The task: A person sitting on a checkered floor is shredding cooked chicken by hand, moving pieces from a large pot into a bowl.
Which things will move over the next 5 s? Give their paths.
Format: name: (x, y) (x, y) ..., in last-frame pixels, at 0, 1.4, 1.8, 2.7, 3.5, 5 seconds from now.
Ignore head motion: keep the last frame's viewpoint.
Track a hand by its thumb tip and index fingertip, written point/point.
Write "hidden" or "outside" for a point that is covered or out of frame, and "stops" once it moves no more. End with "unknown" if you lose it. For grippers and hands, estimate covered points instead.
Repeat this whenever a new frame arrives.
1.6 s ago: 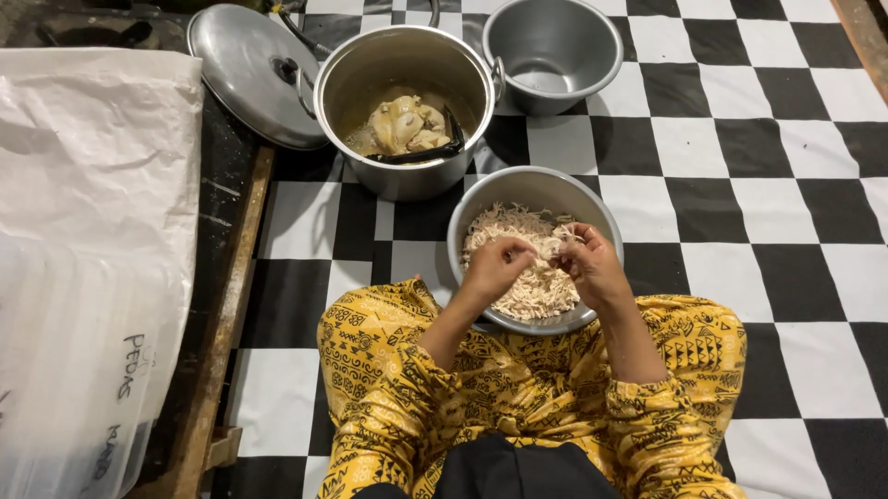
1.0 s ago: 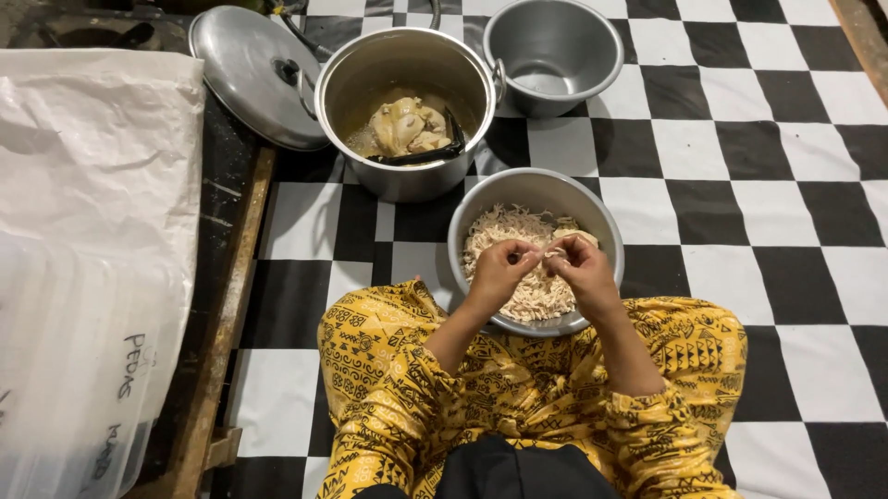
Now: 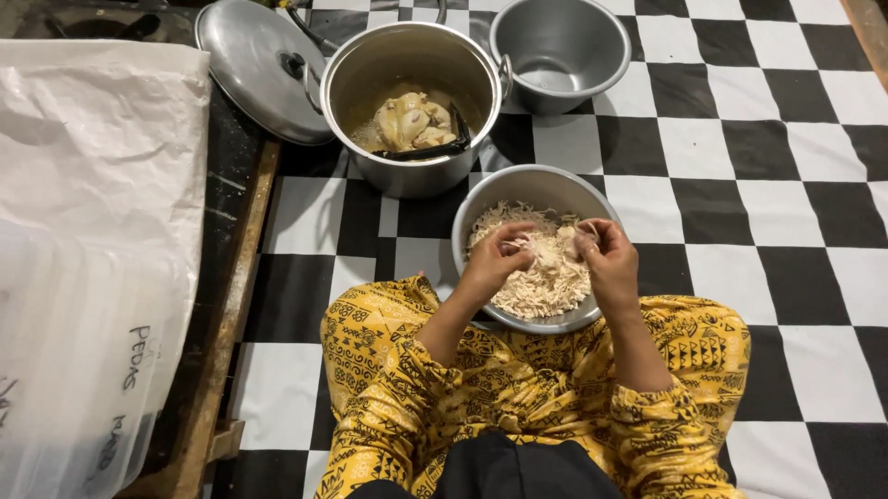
left hand: (535, 258)/(529, 226) (539, 263)/(526, 224) (533, 257)/(523, 220) (530, 256)/(522, 221) (528, 253)/(518, 219) (526, 250)/(511, 203)
right hand: (574, 239)/(580, 228) (537, 266)/(546, 253) (535, 262)/(547, 248) (532, 261)/(543, 250) (553, 262)/(547, 246) (548, 253)/(541, 240)

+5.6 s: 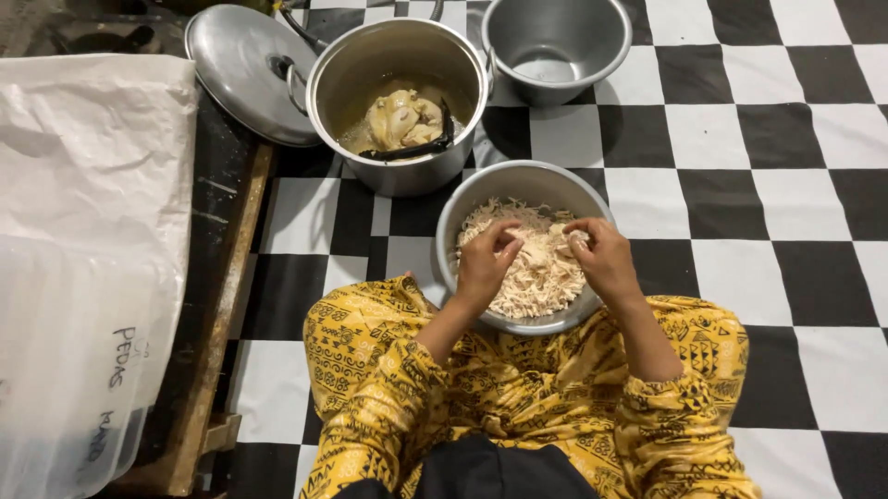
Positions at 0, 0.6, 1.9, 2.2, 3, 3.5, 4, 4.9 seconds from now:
small piece of cooked chicken: (574, 240) (535, 239) (525, 250) (526, 248) (522, 243) (526, 241) (526, 243) (524, 252)
left hand: (524, 243)/(522, 223) (528, 254)/(527, 240) (522, 255)/(503, 215) (522, 249)/(493, 209) (524, 248)/(509, 213) (529, 249)/(502, 208) (530, 250)/(510, 211) (524, 257)/(505, 218)
right hand: (571, 246)/(563, 235) (537, 252)/(533, 233) (530, 258)/(541, 234) (544, 249)/(544, 238) (548, 238)/(553, 221) (554, 241)/(548, 230) (532, 244)/(533, 232) (527, 261)/(525, 243)

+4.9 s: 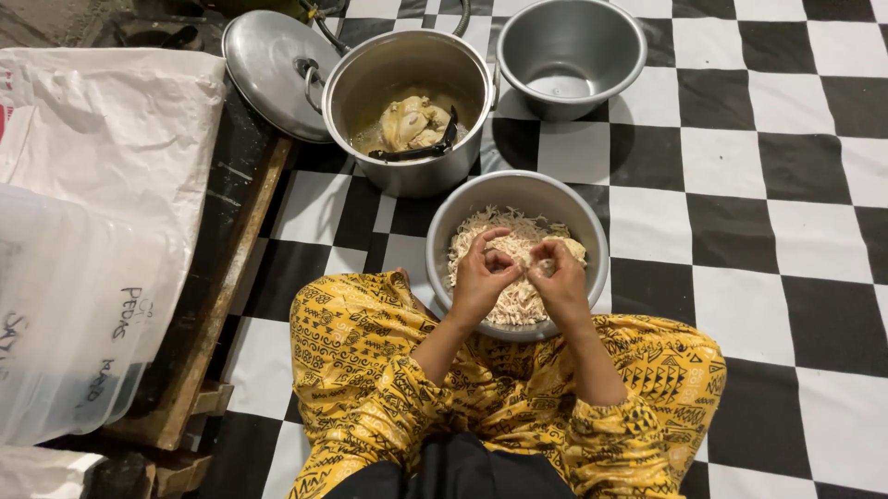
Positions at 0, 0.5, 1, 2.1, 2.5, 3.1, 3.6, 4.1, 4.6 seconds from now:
small piece of cooked chicken: (524, 265) (524, 262) (520, 259) (523, 259) (519, 265) (530, 266) (549, 251) (562, 261) (526, 267)
left hand: (521, 269)/(507, 230) (522, 269)/(504, 228) (519, 264)/(501, 222) (514, 267)/(499, 226) (513, 267)/(494, 227) (527, 278)/(519, 267) (509, 257)/(504, 256) (515, 280)/(511, 273) (514, 271)/(516, 264)
right hand: (529, 274)/(529, 256) (550, 264)/(539, 251) (523, 270)/(524, 258) (533, 267)/(528, 253) (520, 277)/(518, 260) (534, 275)/(534, 243) (544, 255)/(551, 237) (554, 264)/(556, 254) (535, 274)/(533, 258)

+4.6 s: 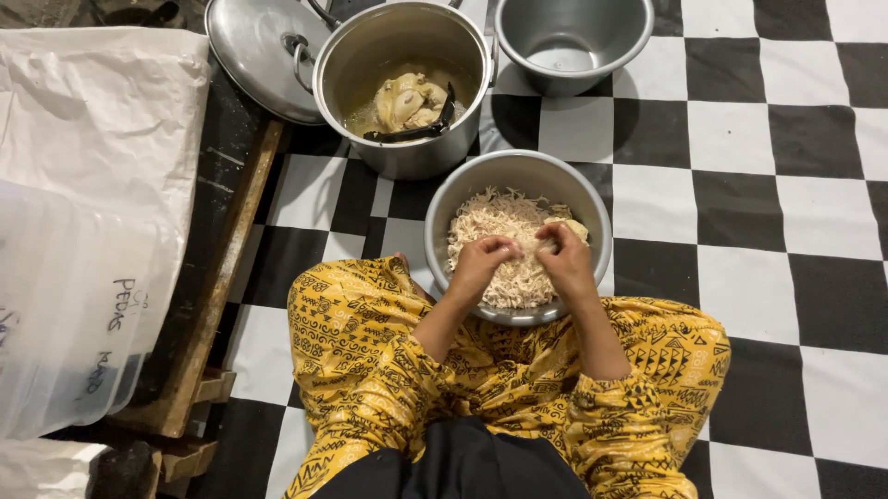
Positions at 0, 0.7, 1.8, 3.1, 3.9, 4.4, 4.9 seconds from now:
small piece of cooked chicken: (529, 248) (521, 249) (520, 247) (510, 265) (552, 248) (516, 257) (520, 256)
left hand: (516, 253)/(518, 245) (518, 255)/(515, 249) (517, 256)/(511, 226) (508, 271)/(504, 269) (491, 271)/(491, 266) (512, 266)/(508, 265) (517, 267)/(513, 260)
right hand: (538, 256)/(536, 238) (523, 257)/(527, 247) (523, 260)/(524, 250) (510, 272)/(512, 257) (548, 253)/(546, 246) (517, 267)/(515, 251) (526, 256)/(524, 247)

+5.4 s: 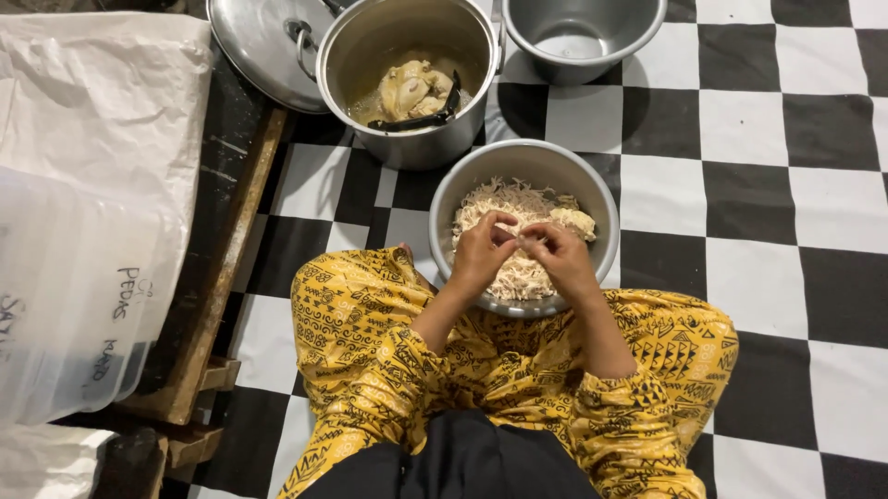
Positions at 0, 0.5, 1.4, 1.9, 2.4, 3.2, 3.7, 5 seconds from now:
left hand: (517, 247)/(518, 225) (514, 242)/(523, 244) (510, 240)/(508, 233) (513, 245)/(506, 213) (515, 250)/(511, 211) (516, 247)/(505, 206) (517, 252)/(512, 212) (527, 247)/(524, 240)
right hand: (524, 246)/(521, 236) (517, 277)/(517, 260) (530, 250)/(534, 240) (536, 248)/(535, 234) (523, 254)/(527, 240) (519, 254)/(525, 238) (531, 247)/(528, 233) (531, 251)/(544, 220)

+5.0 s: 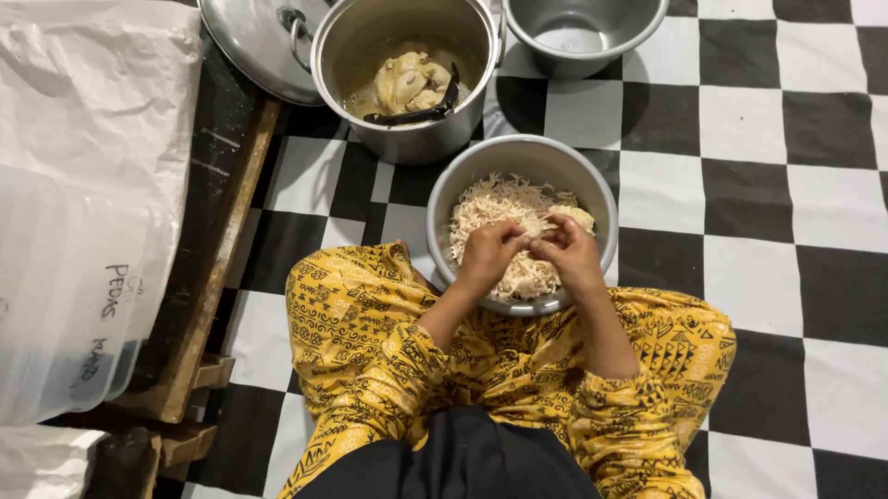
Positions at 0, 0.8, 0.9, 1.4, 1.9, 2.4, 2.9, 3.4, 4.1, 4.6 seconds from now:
small piece of cooked chicken: (531, 236) (562, 224) (556, 230) (543, 235) (563, 224) (531, 243) (541, 233) (536, 238) (568, 228) (529, 247)
left hand: (530, 244)/(527, 236) (526, 268)/(527, 266) (520, 260)/(520, 259) (532, 243)/(531, 235) (529, 284)/(528, 270) (523, 249)/(522, 246) (523, 247)/(529, 232) (531, 248)/(517, 199) (532, 256)/(526, 249) (527, 260)/(521, 263)
right hand: (534, 248)/(548, 217) (560, 228)/(557, 220) (553, 234)/(551, 224) (557, 240)/(551, 230) (561, 230)/(558, 224) (541, 258)/(534, 237) (559, 241)/(552, 230) (542, 245)/(538, 232) (570, 233)/(569, 220) (530, 253)/(531, 233)

